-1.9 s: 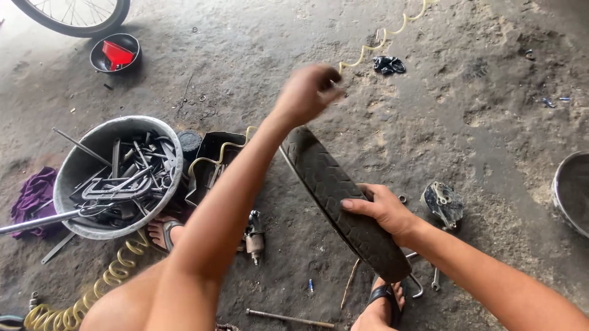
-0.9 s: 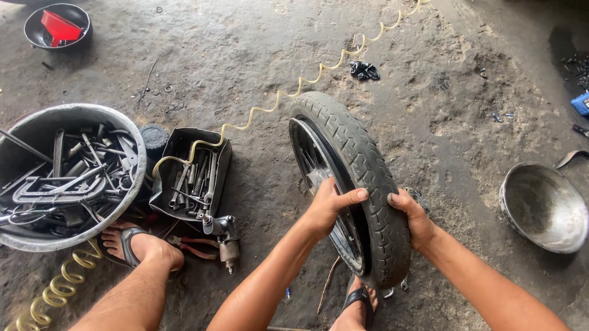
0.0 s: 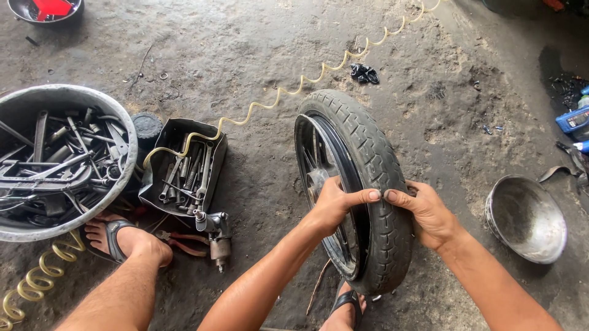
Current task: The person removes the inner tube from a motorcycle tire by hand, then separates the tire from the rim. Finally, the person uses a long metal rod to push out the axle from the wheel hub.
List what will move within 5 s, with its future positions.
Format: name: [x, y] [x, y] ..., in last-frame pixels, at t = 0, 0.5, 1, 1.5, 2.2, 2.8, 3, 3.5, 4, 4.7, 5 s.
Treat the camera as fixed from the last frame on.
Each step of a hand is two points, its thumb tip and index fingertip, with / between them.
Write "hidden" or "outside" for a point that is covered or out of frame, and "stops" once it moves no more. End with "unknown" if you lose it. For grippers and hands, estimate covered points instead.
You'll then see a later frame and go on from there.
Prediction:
motorcycle wheel with worn black tire: [354, 190] [353, 193] [354, 188] [362, 174] [359, 180] [365, 199] [367, 198] [356, 193] stops
left hand: [383, 197]/[371, 190] [379, 203]/[368, 194] [359, 172]/[347, 157] [343, 189]/[331, 148] [341, 160]/[329, 138] [401, 197]/[361, 176] [400, 198]/[372, 185] [359, 163]/[351, 163] [346, 164]/[353, 166] [364, 180]/[369, 177] [370, 178]/[368, 176]
right hand: [383, 194]/[382, 187] [387, 194]/[381, 194] [382, 168]/[369, 171] [400, 158]/[372, 168] [375, 173]/[405, 141] [390, 160]/[377, 180] [390, 166]/[375, 175] [365, 145]/[369, 156] [368, 143]/[377, 154] [371, 147]/[380, 157] [374, 145]/[383, 156]

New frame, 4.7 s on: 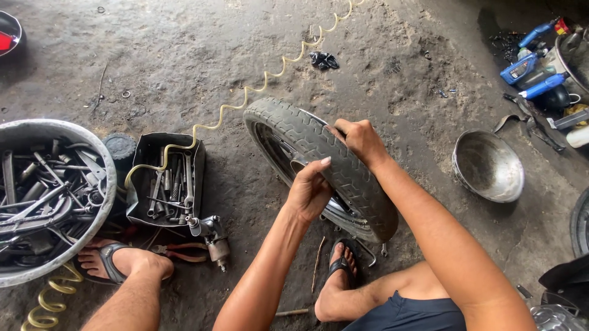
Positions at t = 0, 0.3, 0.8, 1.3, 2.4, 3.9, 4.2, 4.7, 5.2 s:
motorcycle wheel with worn black tire: [321, 169] [323, 170] [325, 171] [324, 170] [327, 168] [330, 185] [329, 179] [325, 170] [327, 171]
left hand: [328, 160]/[332, 156] [333, 157]/[331, 156] [321, 157]/[329, 155] [333, 161]/[336, 157] [328, 153]/[339, 153] [307, 150]/[315, 152] [308, 149]/[317, 153] [304, 148]/[315, 154] [311, 136]/[328, 149]
right hand: [329, 128]/[340, 136] [332, 127]/[342, 135] [330, 127]/[341, 135] [330, 126]/[342, 134] [344, 128]/[350, 131] [327, 144]/[332, 147] [334, 141]/[340, 148] [339, 138]/[345, 143] [342, 127]/[345, 132]

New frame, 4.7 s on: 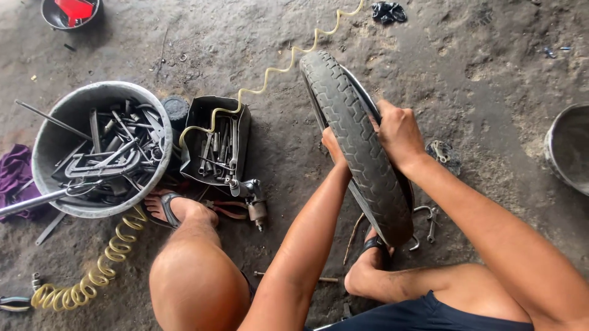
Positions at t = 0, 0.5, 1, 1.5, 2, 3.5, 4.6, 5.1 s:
motorcycle wheel with worn black tire: [357, 147] [355, 149] [350, 141] [326, 137] [360, 128] [373, 142] [369, 143] [362, 147]
black rubber inner tube: hidden hidden hidden hidden [347, 158] [373, 160] [378, 162] [365, 166]
left hand: [341, 121]/[352, 128] [335, 111]/[360, 126] [322, 111]/[349, 126] [320, 125]/[329, 134] [324, 121]/[344, 125] [362, 171]/[360, 153] [350, 158]/[355, 158] [351, 151]/[342, 126]
right hand: [370, 116]/[377, 121] [379, 102]/[383, 108] [361, 94]/[370, 110] [337, 97]/[339, 113] [373, 74]/[380, 92] [394, 100]/[398, 105] [413, 145]/[414, 141] [392, 127]/[391, 118]

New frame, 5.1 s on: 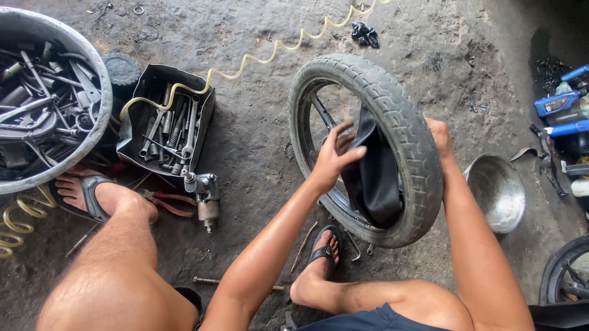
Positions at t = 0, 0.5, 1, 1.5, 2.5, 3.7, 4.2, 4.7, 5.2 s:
motorcycle wheel with worn black tire: [365, 150] [350, 158] [358, 134] [346, 156] [337, 149] [347, 149] [354, 145] [353, 141] [351, 139]
black rubber inner tube: [374, 170] [346, 189] [343, 142] [330, 130] [299, 93] [301, 126] [316, 144] [324, 139] [328, 136]
left hand: [367, 152]/[352, 125] [321, 101]/[345, 121] [340, 177]/[362, 174] [358, 151]/[365, 162] [314, 96]/[301, 109] [293, 126]/[290, 139] [296, 158]/[306, 156] [326, 170]/[322, 153] [348, 164]/[324, 156]
right hand: [402, 135]/[400, 127] [378, 125]/[370, 121] [388, 92]/[387, 89] [375, 139]/[374, 127] [359, 136]/[353, 147] [377, 142]/[366, 149] [384, 129]/[375, 138] [385, 125]/[377, 135] [382, 123]/[376, 135]

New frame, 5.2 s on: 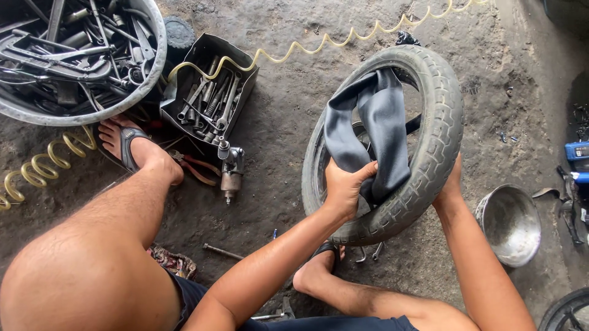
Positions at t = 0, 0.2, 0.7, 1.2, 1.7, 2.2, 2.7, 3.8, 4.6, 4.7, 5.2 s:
motorcycle wheel with worn black tire: [383, 144] [383, 144] [384, 147] [376, 144] [368, 131] [364, 134] [366, 134] [386, 150] [370, 145] [370, 144] [350, 144]
black rubber inner tube: [367, 133] [366, 132] [364, 138] [358, 116] [355, 92] [341, 92] [336, 102] [367, 129] [351, 114] [347, 108] [317, 99]
left hand: [381, 164]/[357, 152] [377, 161]/[361, 154] [342, 150]/[360, 147] [376, 146]/[361, 155] [357, 114]/[339, 129] [340, 116]/[323, 126] [333, 127]/[318, 137] [346, 114]/[356, 124] [377, 124]/[382, 134] [377, 113]/[376, 128] [353, 124]/[349, 138]
right hand: [418, 134]/[408, 145] [419, 133]/[409, 145] [423, 130]/[412, 144] [407, 129]/[392, 144] [375, 143]/[375, 138] [381, 143]/[363, 157] [385, 158]/[366, 166] [416, 147]/[452, 135] [405, 145]/[434, 124] [422, 137]/[432, 130] [397, 127]/[395, 136]

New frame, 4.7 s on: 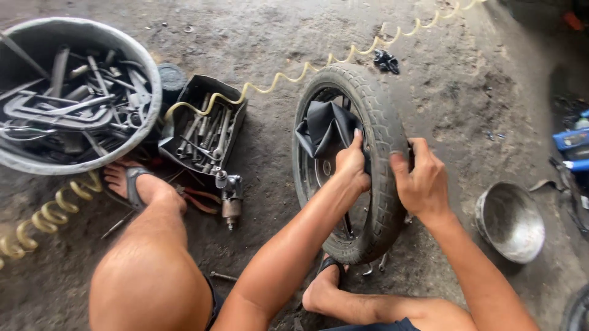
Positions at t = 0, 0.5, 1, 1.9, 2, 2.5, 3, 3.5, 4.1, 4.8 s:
motorcycle wheel with worn black tire: [352, 164] [334, 166] [330, 156] [348, 162] [376, 164] [384, 163] [363, 158] [362, 166] [378, 161] [393, 151]
black rubber inner tube: [328, 130] [296, 127] [299, 129] [302, 133] [309, 129] [336, 153] [320, 139] [310, 148] [316, 165] [322, 168]
left hand: [357, 131]/[361, 145] [335, 145]/[336, 158] [308, 158]/[306, 170] [310, 149]/[304, 161] [303, 146]/[297, 160] [349, 177]/[359, 182] [339, 156]/[337, 168] [308, 172]/[303, 181] [295, 170]/[308, 176] [302, 189]/[317, 168]
right hand: [392, 154]/[404, 145] [371, 146]/[372, 153] [356, 169]/[353, 167] [387, 188]/[380, 193] [397, 175]/[392, 181] [421, 147]/[405, 148] [388, 190]/[377, 188] [367, 200]/[352, 195] [392, 225]/[393, 203] [423, 195]/[416, 175]

